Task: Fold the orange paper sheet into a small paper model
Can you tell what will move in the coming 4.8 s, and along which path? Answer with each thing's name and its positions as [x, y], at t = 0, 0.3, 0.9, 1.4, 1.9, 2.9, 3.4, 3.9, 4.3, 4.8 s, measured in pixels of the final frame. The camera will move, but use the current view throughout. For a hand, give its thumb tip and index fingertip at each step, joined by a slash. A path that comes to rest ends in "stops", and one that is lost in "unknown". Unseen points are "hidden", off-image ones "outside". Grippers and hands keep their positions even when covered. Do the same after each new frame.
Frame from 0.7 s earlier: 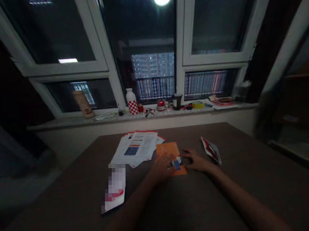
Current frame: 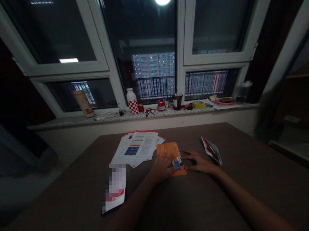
orange paper sheet: [171, 159] [171, 159] [170, 169] [170, 169] [170, 170] [168, 176] [169, 173] [168, 173] [168, 171] [169, 166]
right hand: [186, 170]/[181, 159] [185, 160]/[182, 159] [184, 166]/[181, 165] [181, 159]/[180, 159] [181, 157]/[178, 154] [181, 156]/[179, 153] [180, 159]/[178, 157] [180, 162]/[179, 157] [180, 163]/[177, 159] [180, 161]/[177, 157]

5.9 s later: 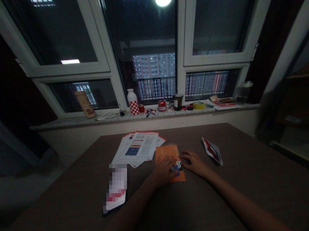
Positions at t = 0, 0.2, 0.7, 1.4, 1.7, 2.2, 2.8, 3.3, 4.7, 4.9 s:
orange paper sheet: [170, 163] [169, 163] [168, 159] [166, 157] [168, 161] [170, 165] [170, 169] hidden [170, 162] [171, 160]
left hand: [177, 173]/[178, 160] [178, 172]/[177, 159] [177, 168]/[176, 156] [175, 166]/[174, 155] [177, 170]/[176, 158] [178, 174]/[177, 161] [178, 170]/[177, 157] unknown
right hand: [182, 164]/[179, 157] [183, 168]/[179, 156] [184, 173]/[179, 157] [183, 167]/[180, 161] [183, 164]/[181, 163] [183, 162]/[180, 161] [182, 159]/[181, 159] [182, 156]/[180, 152] [186, 181]/[178, 160] [184, 177]/[178, 161]

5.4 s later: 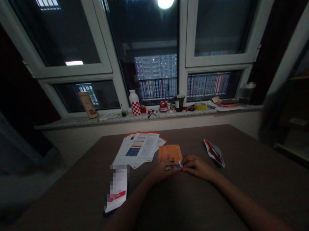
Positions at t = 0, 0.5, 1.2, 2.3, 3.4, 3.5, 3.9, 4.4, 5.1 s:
orange paper sheet: [171, 158] [172, 156] [174, 161] [175, 161] [179, 165] stops
left hand: [177, 171]/[178, 165] [173, 164]/[175, 161] [175, 166]/[177, 165] [173, 165]/[175, 161] [172, 166]/[174, 158] [172, 166]/[174, 158] [172, 166]/[173, 158] stops
right hand: [184, 171]/[181, 170] [187, 158]/[187, 162] [187, 157]/[184, 156] [183, 163]/[179, 158] [184, 167]/[179, 159] [185, 169]/[179, 160] [185, 171]/[177, 160] [183, 172]/[175, 160] [182, 172]/[175, 160]

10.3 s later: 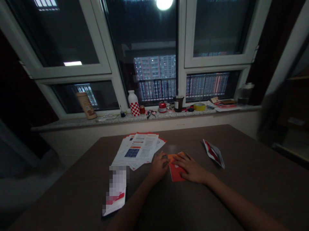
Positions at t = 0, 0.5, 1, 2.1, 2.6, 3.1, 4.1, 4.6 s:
right hand: [181, 175]/[172, 163] [181, 172]/[174, 161] [185, 158]/[181, 154] [186, 157]/[183, 153] [186, 156]/[184, 153] [186, 156]/[184, 154] [185, 157]/[184, 155] [187, 161]/[184, 156]

